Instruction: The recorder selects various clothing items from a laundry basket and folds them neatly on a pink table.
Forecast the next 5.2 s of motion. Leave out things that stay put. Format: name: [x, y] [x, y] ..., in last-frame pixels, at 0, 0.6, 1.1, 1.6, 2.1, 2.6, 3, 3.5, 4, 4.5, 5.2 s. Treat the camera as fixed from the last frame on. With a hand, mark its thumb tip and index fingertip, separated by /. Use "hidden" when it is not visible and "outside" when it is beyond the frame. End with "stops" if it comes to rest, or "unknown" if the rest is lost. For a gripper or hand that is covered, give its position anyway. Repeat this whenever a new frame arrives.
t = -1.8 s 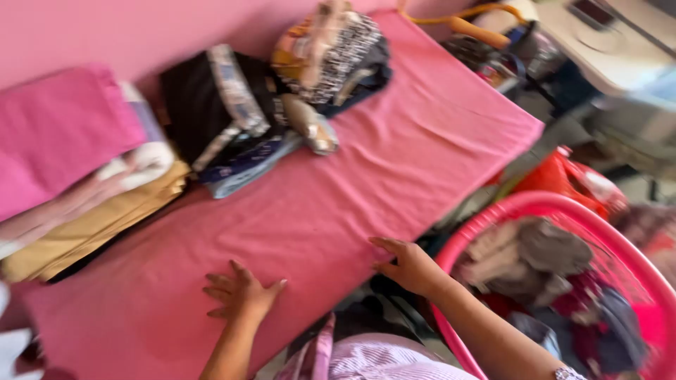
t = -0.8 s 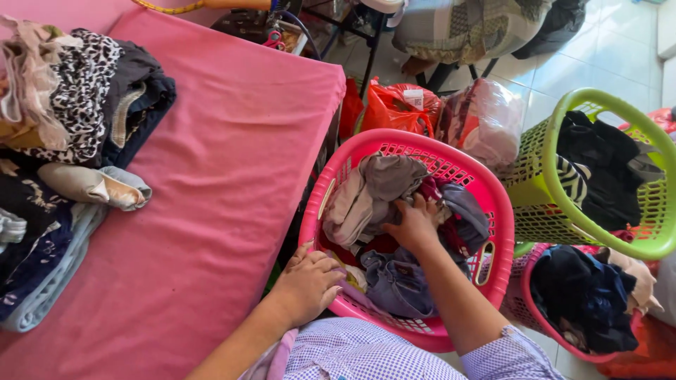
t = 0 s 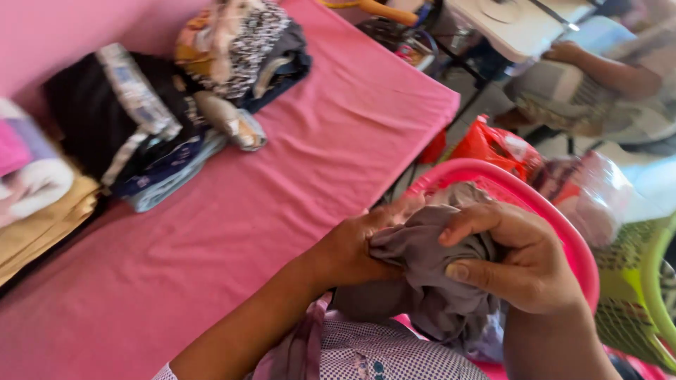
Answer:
gray padded camisole: [435, 264] [159, 311] [172, 273] [176, 270] [177, 264] [179, 263] [201, 261] [164, 276] [173, 277] [186, 271] [192, 274]
left hand: [406, 274]/[419, 205] [138, 303]/[161, 282] [184, 328]/[147, 301] [150, 309]/[161, 305] [203, 325]/[211, 298] [213, 293]/[171, 263] [178, 301]/[181, 273] [114, 304]/[138, 298] [217, 306]/[222, 299] [196, 309]/[164, 303] [171, 312]/[164, 313]
right hand: [458, 268]/[460, 240] [283, 204]/[273, 185] [252, 259]/[257, 255] [288, 251]/[284, 256] [279, 269]/[279, 268] [273, 322]/[262, 265] [312, 260]/[309, 252] [296, 214]/[286, 220] [255, 274]/[246, 266] [312, 238]/[313, 223] [301, 239]/[302, 234]

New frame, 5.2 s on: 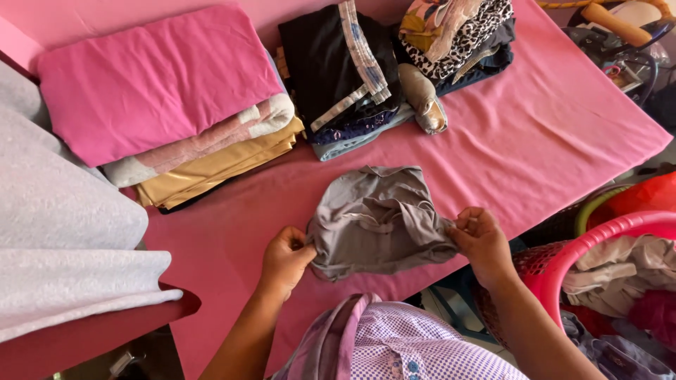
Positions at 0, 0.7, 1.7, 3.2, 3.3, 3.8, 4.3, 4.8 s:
gray padded camisole: [378, 222] [395, 223] [372, 206] [416, 186] [433, 173] [369, 216] [354, 223] [362, 250]
left hand: [314, 247]/[307, 245] [334, 261]/[328, 248] [281, 209]/[271, 159] [290, 121]/[318, 114] [305, 111]/[319, 87] [300, 213]/[317, 202] [337, 287]/[352, 271] [314, 271]/[316, 281]
right hand: [450, 229]/[454, 224] [473, 211]/[460, 183] [459, 208]/[452, 173] [559, 177]/[546, 163] [585, 174]/[571, 163] [389, 303]/[369, 284] [433, 255]/[425, 245] [436, 232]/[428, 230]

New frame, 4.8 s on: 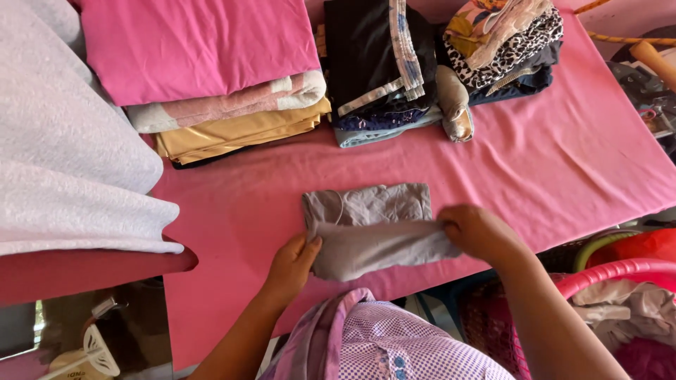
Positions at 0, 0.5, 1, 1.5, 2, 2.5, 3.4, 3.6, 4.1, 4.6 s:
gray padded camisole: [375, 230] [371, 220] [377, 213] [393, 196] [390, 145] [362, 36] [357, 24] stops
magenta shirt with white trim: [646, 359] [646, 359] [646, 359] [646, 359] [646, 359] [646, 359] [646, 359] [646, 359] [646, 359] [622, 325]
light blue denim garment: outside outside outside outside outside outside outside outside [583, 350] [596, 359]
left hand: [321, 244]/[321, 254] [322, 211]/[310, 214] [361, 205]/[336, 192] [392, 234]/[406, 199] [347, 203]/[347, 169] [329, 201]/[326, 166] [396, 189]/[404, 166] [481, 229]/[505, 214] [560, 307]/[595, 310] [518, 325]/[549, 326]
right hand: [448, 228]/[440, 225] [356, 242]/[359, 210] [406, 206]/[393, 200] [411, 210]/[425, 206] [416, 143]/[411, 139] [383, 33]/[398, 35] [487, 252]/[493, 232] [572, 287]/[580, 280] outside/[599, 369] [612, 324]/[651, 313]

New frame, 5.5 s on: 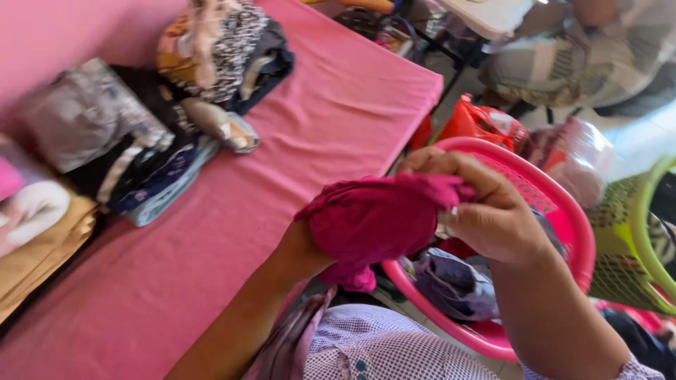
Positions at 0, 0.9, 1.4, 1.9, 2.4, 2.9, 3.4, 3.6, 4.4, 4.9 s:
magenta shirt with white trim: [378, 220] [230, 303] [259, 285] [203, 273] [198, 273] [236, 274] [224, 244] [218, 259] [308, 235] [230, 345]
left hand: [366, 247]/[361, 199] [163, 344]/[143, 332] outside [190, 346]/[176, 332] [196, 342]/[187, 340] outside [281, 335]/[285, 325] [281, 332]/[285, 320] [230, 356]/[238, 328] outside
right hand: [449, 214]/[422, 184] [296, 228]/[291, 224] [383, 161]/[383, 148] [260, 287]/[251, 281] [244, 310]/[241, 296] [195, 364]/[190, 353] [230, 347]/[222, 335] [239, 357]/[228, 344] [222, 351]/[198, 341] [303, 291]/[267, 287]

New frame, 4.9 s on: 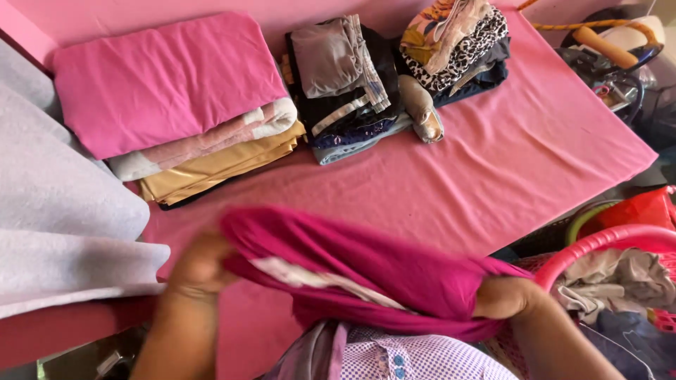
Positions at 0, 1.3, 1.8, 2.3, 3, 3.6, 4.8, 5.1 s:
magenta shirt with white trim: [370, 274] [342, 207] [344, 221] [341, 215] [366, 156] [365, 236] [365, 224] [385, 224]
left hand: [250, 245]/[268, 238] [242, 169]/[222, 136] [319, 313]/[312, 280] [231, 251]/[223, 243] [156, 112]/[135, 95] [293, 318]/[306, 313] [293, 277]/[287, 250] [209, 237]/[207, 190]
right hand: [468, 265]/[432, 246] [425, 310]/[404, 291] [413, 232]/[424, 231] [460, 194]/[457, 195] [577, 100]/[592, 88] [453, 292]/[471, 280] [452, 236]/[457, 220] [537, 179]/[534, 145]

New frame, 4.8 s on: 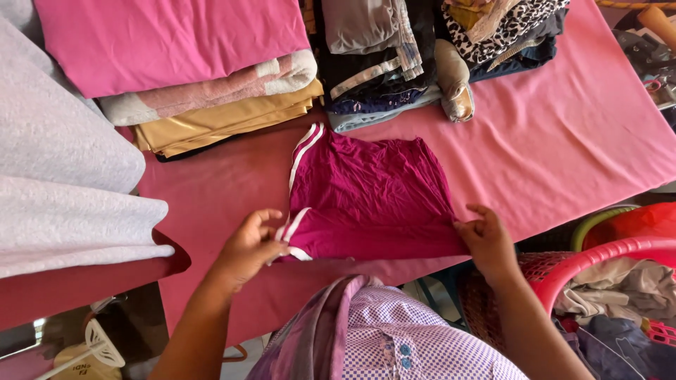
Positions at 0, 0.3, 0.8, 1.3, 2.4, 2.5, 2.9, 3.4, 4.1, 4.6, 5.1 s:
magenta shirt with white trim: [370, 201] [403, 220] [391, 143] [376, 213] [375, 202] [373, 205] [372, 198] [375, 200] [381, 223] [380, 229] [386, 227]
left hand: [285, 248]/[281, 217] [191, 210]/[192, 151] [182, 86]/[165, 52] [299, 258]/[291, 246] [320, 233]/[328, 228] [293, 200]/[294, 200] [306, 165]/[297, 167] [295, 161]/[286, 146] [324, 221]/[309, 212] [304, 245]/[300, 242] [397, 260]/[409, 223]
right hand: [459, 226]/[468, 209] [590, 191]/[593, 149] [591, 111]/[623, 92] [456, 229]/[466, 217] [436, 212]/[436, 193] [436, 195]/[438, 186] [408, 144]/[411, 125] [444, 157]/[446, 148] [442, 223]/[441, 212] [437, 213]/[447, 194] [445, 218]/[462, 213]

